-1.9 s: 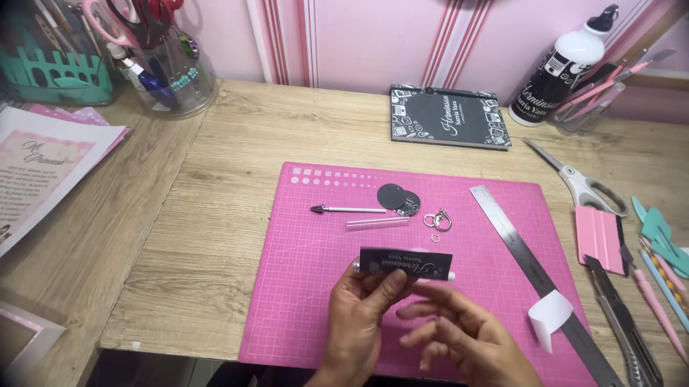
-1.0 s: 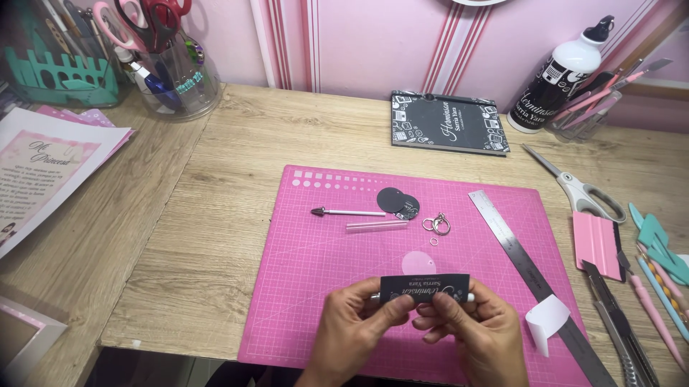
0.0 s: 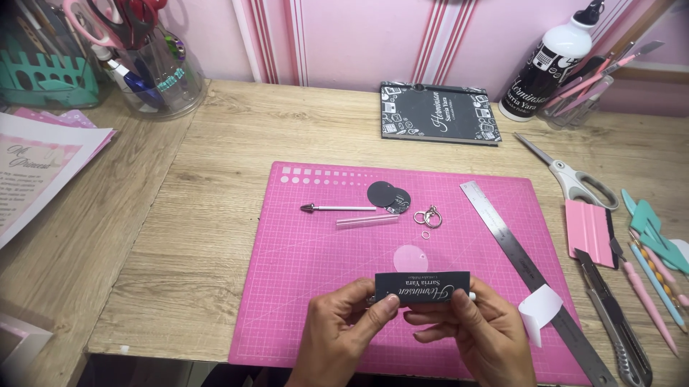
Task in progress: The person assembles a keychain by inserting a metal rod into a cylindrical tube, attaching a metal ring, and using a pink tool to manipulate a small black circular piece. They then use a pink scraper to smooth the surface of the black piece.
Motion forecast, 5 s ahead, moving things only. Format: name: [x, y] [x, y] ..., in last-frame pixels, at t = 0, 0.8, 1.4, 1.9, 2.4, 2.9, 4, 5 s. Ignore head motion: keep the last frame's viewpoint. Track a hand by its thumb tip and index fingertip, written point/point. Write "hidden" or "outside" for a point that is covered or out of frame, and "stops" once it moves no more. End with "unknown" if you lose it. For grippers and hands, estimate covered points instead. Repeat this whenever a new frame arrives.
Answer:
pen barrel with black printed label: [422, 288] [432, 294] [428, 297] [431, 292] [438, 293] [440, 297] [431, 301] [440, 308]
left hand: [397, 302]/[406, 293] [412, 305]/[409, 283] [402, 303]/[406, 280] [413, 301]/[411, 283] [410, 317]/[410, 288] [400, 314]/[390, 313] [408, 302]/[415, 298] [431, 316]/[423, 297]
right hand: [457, 296]/[433, 284] [442, 303]/[442, 293] [454, 306]/[439, 294] [454, 299]/[441, 292] [470, 296]/[453, 295] [475, 304]/[463, 301] [461, 310]/[450, 297] [444, 316]/[457, 302]

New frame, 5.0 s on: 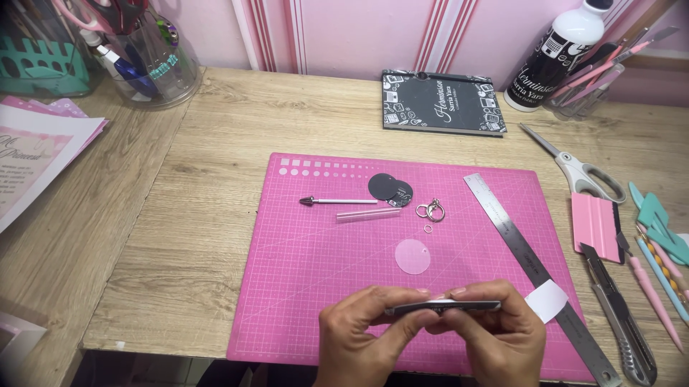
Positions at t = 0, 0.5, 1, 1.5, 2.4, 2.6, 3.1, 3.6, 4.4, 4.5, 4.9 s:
pen barrel with black printed label: [442, 306] [443, 307] [441, 309] [439, 317] [449, 337] [449, 337] [446, 330] [438, 327] [437, 318] stops
left hand: [434, 315]/[426, 296] [416, 329]/[406, 297] [405, 317]/[399, 314] [419, 323]/[412, 305] [416, 351]/[414, 324] [413, 348]/[429, 328] [413, 341]/[409, 326] [419, 342]/[420, 320] [432, 319]/[427, 311] [432, 321]/[426, 309] [434, 325]/[428, 310]
right hand: [446, 313]/[460, 299] [475, 317]/[460, 296] [464, 320]/[463, 301] [439, 328]/[459, 303] [459, 334]/[468, 323] [453, 359]/[463, 325] [450, 349]/[464, 321] [446, 348]/[451, 315] [443, 327]/[449, 315] [442, 329]/[449, 313] [441, 332]/[452, 315]

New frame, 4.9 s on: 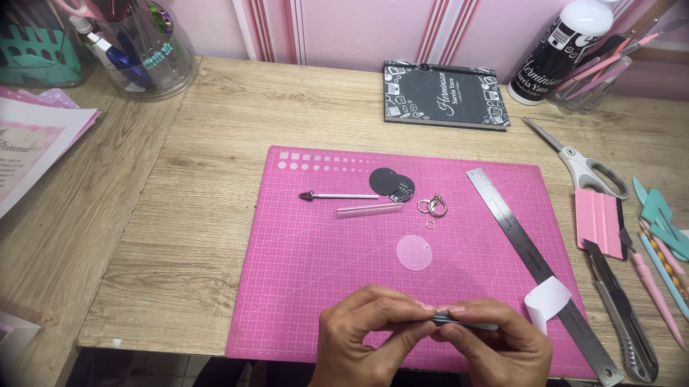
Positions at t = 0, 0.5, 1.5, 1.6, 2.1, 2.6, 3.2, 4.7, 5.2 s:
pen barrel with black printed label: [441, 318] [444, 317] [442, 317] [443, 314] [447, 313] [446, 309] [444, 311] [442, 301] [430, 294]
left hand: [438, 326]/[433, 311] [438, 321]/[433, 314] [425, 318]/[419, 307] [425, 319]/[419, 310] [425, 319]/[424, 305] [420, 323]/[416, 292] [426, 322]/[414, 299] [417, 311]/[411, 300] [419, 299]/[408, 286]
right hand: [443, 332]/[454, 314] [445, 330]/[458, 303] [457, 323]/[459, 311] [451, 322]/[456, 308] [434, 323]/[461, 305] [449, 311]/[449, 296] [453, 315]/[451, 304] [438, 307]/[455, 284] [482, 294]/[449, 272]

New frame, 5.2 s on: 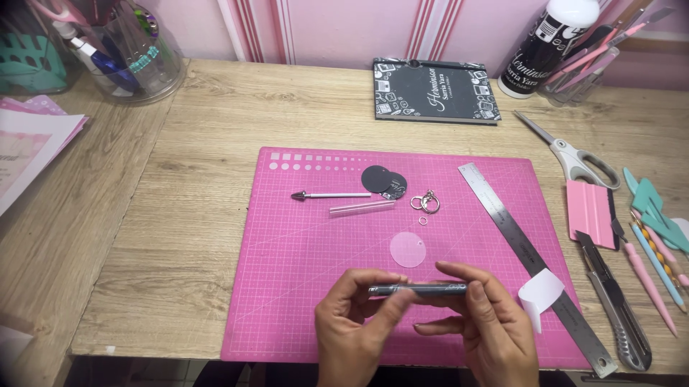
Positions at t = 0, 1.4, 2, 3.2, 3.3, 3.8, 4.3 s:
pen barrel with black printed label: [423, 289] [434, 301] [436, 299] [421, 310] [422, 310] [420, 308] [418, 301]
left hand: [411, 294]/[400, 282] [422, 321]/[413, 286] [378, 297]/[376, 293] [425, 317]/[415, 306] [422, 316]/[420, 311] [400, 318]/[417, 302] [389, 314]/[402, 292]
right hand: [474, 287]/[442, 266] [483, 293]/[457, 282] [491, 293]/[465, 283] [468, 306]/[451, 296] [471, 304]/[453, 295] [466, 292]/[449, 290] [472, 290]/[450, 285]

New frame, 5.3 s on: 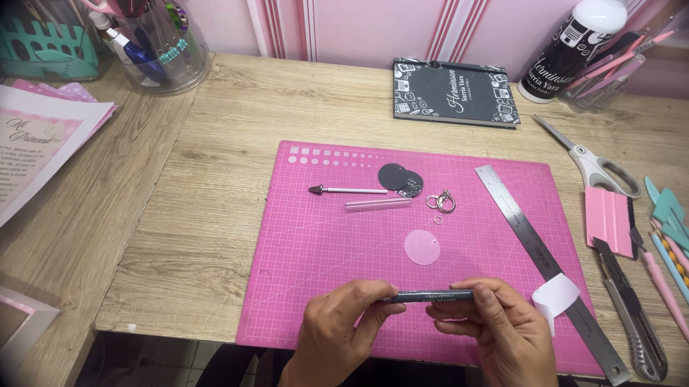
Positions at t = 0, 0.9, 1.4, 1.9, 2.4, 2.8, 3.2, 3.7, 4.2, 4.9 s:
pen barrel with black printed label: [431, 296] [419, 269] [414, 289] [421, 289] [421, 296] [422, 299] [426, 295] [499, 278] [492, 274] [475, 265]
clear plastic tube: [378, 204] [378, 204] [378, 204] [378, 204] [378, 204] [378, 204] [378, 204] [378, 204] [378, 204] [390, 212]
left hand: [403, 307]/[392, 292] [415, 279]/[407, 235] [406, 294]/[415, 267] [378, 293]/[380, 276] [384, 302]/[383, 282] [387, 305]/[386, 288] [387, 300]/[384, 283] [264, 289]/[261, 257] [138, 328]/[143, 333] [363, 220]/[358, 213]
right hand: [482, 289]/[455, 289] [411, 321]/[398, 318] [455, 298]/[450, 283] [463, 295]/[458, 283] [465, 304]/[464, 289] [468, 299]/[458, 300] [472, 308]/[460, 283] [536, 258]/[519, 289] unknown

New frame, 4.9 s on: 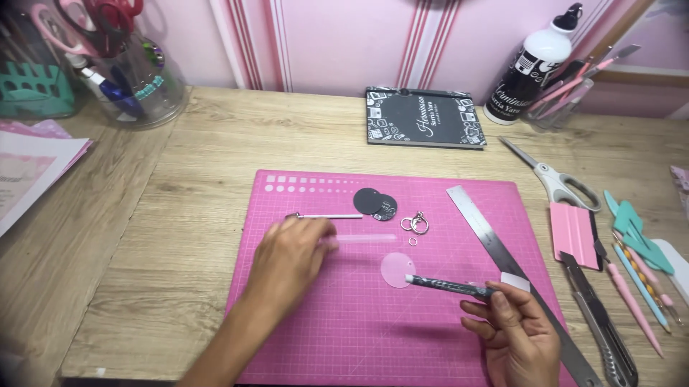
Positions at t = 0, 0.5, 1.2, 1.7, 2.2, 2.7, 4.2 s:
pen barrel with black printed label: [450, 286] [456, 293] [440, 302] [405, 306] [404, 306] [412, 302] [453, 282]
clear plastic tube: [363, 239] [371, 289] [387, 302] [399, 306] [402, 306] [410, 302] [451, 282]
white pen refill with dark tip: [328, 216] [328, 216] [328, 216] [328, 216] [328, 216] [328, 216] [358, 275]
left hand: [337, 247]/[332, 240] [341, 296]/[334, 285] [350, 311]/[351, 293] [369, 314]/[363, 282] [378, 311]/[368, 278] [377, 317]/[372, 297] [331, 275]/[329, 268]
right hand: [498, 299]/[492, 285] [504, 299]/[497, 285] [488, 313]/[484, 294] [455, 312]/[449, 294] [449, 316]/[445, 299] [464, 307]/[452, 295] [495, 294]/[487, 277]

